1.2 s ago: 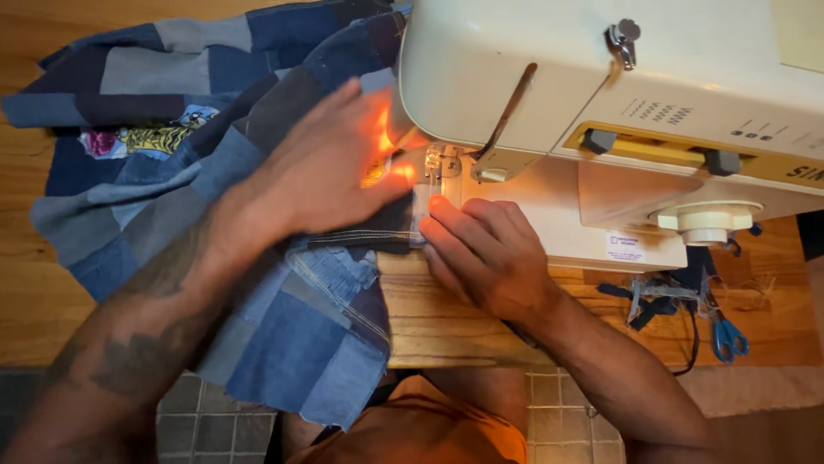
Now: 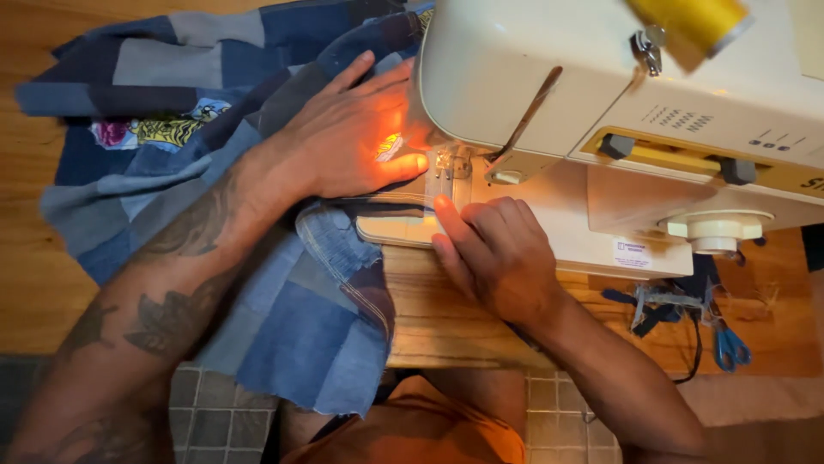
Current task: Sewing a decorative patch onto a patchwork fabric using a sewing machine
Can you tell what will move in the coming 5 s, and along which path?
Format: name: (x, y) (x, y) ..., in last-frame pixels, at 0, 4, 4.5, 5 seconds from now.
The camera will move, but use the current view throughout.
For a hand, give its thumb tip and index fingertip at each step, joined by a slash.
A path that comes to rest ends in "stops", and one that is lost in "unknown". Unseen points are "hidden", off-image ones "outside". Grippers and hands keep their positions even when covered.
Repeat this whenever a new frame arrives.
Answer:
blue denim patchwork fabric: (232, 200) (216, 240) (223, 211) (220, 215)
left hand: (420, 158)/(448, 105) (381, 151)/(387, 147) (461, 173)/(456, 161) (439, 160)/(430, 154)

